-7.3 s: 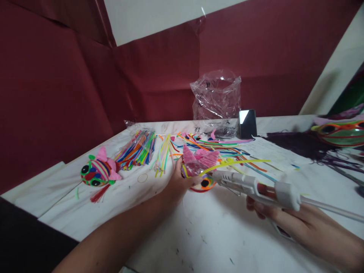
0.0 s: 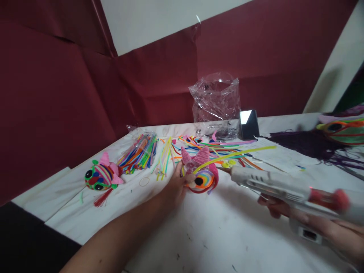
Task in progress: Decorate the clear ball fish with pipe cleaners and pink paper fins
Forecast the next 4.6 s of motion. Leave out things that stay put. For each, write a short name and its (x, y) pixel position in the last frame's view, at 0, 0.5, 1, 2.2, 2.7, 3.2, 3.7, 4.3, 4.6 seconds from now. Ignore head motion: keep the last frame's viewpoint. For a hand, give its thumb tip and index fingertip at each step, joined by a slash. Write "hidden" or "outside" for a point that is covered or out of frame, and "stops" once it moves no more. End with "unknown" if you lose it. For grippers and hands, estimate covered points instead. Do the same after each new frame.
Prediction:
clear ball fish with pink fins: (200, 173) (191, 167) (196, 171) (202, 175) (203, 177) (202, 176) (201, 176) stops
yellow pipe cleaner: (229, 155) (213, 147) (221, 165) (221, 178) (221, 179) (219, 180) (220, 184) (216, 180) (220, 179)
left hand: (195, 176)/(187, 156) (189, 169)/(178, 155) (202, 180)/(181, 155) (207, 186)/(189, 157) (209, 189)/(191, 158) (204, 183)/(186, 157) (211, 189)/(187, 154) (207, 183)/(184, 152) (206, 180)/(186, 154)

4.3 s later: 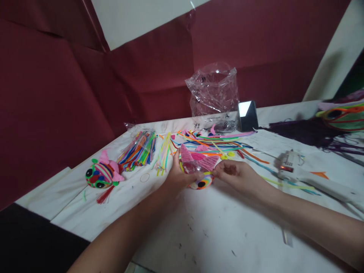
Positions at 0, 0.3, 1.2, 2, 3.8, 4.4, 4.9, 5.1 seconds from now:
clear ball fish with pink fins: (197, 168) (197, 168) (198, 169) (201, 169) (191, 166) (197, 165) (199, 168) (200, 169)
yellow pipe cleaner: (215, 172) (218, 170) (216, 172) (218, 166) (216, 159) (222, 161) (229, 160) (240, 163)
left hand: (205, 175)/(182, 147) (204, 173)/(185, 148) (204, 172)/(189, 152) (190, 159)/(184, 153) (193, 162)/(180, 149) (204, 172)/(185, 155) (208, 175)/(188, 155) (207, 174)/(190, 156)
right hand: (213, 173)/(216, 178) (217, 172)/(217, 174) (217, 175)/(213, 179) (219, 168)/(216, 171) (235, 147)/(233, 150) (213, 164)/(222, 175) (217, 171)/(224, 177) (217, 173)/(221, 177)

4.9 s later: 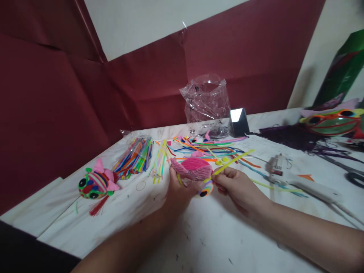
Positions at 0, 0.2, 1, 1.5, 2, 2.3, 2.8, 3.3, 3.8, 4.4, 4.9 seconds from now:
yellow pipe cleaner: (223, 167) (233, 170) (216, 168) (193, 172) (190, 178) (191, 179) (192, 175) (194, 175) (196, 174) (195, 166) (196, 167)
left hand: (204, 182)/(184, 162) (203, 181)/(186, 163) (199, 177)/(183, 161) (202, 180)/(188, 166) (207, 185)/(183, 159) (208, 188)/(189, 165) (194, 172)/(188, 165) (183, 172)/(181, 169) (182, 172)/(179, 170) (183, 168)/(186, 167) (184, 166)/(190, 162)
right hand: (212, 178)/(218, 183) (212, 179)/(216, 183) (209, 174)/(208, 178) (207, 178)/(212, 185) (208, 182)/(214, 186) (209, 184)/(215, 186) (207, 184)/(213, 185) (206, 185)/(208, 181) (207, 181)/(209, 178) (209, 172)/(212, 169) (212, 169)/(215, 169)

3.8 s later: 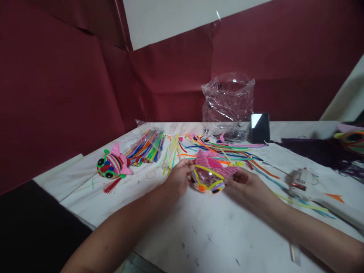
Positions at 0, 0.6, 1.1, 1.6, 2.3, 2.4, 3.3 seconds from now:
yellow pipe cleaner: (209, 171) (210, 163) (211, 164) (212, 165) (211, 167) (211, 167) (210, 163)
left hand: (195, 167)/(192, 165) (196, 163)/(199, 162) (199, 162)/(203, 159) (199, 163)/(203, 158) (200, 164)/(203, 159) (200, 164)/(203, 159) (195, 163)/(197, 163)
right hand: (221, 179)/(223, 177) (226, 170)/(228, 169) (230, 168)/(233, 169) (232, 168)/(233, 170) (229, 170)/(233, 171) (228, 170)/(233, 172) (235, 163)/(236, 172)

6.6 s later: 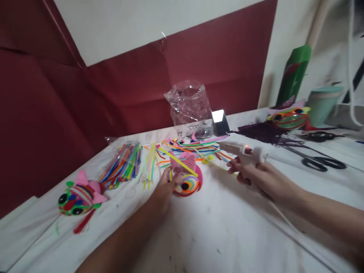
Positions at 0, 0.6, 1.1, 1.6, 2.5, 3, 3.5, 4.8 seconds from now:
clear ball fish with pink fins: (185, 177) (180, 173) (179, 174) (180, 174) (178, 178) (178, 179) stops
white hot glue gun: (248, 155) (212, 164) (225, 179) (221, 169) hidden hidden (206, 169) (205, 171)
yellow pipe cleaner: (179, 162) (175, 153) (168, 156) (169, 156) (164, 155) (163, 155) (163, 157) (166, 160)
left hand: (183, 175)/(177, 166) (184, 184)/(176, 165) (181, 184)/(172, 164) (183, 186)/(174, 164) (176, 176)/(176, 171) (175, 174)/(174, 172) (170, 174)/(171, 173) (172, 179)/(172, 174)
right hand: (234, 164)/(232, 169) (200, 170)/(197, 175) (215, 187)/(209, 187) (210, 176)/(205, 179) unknown

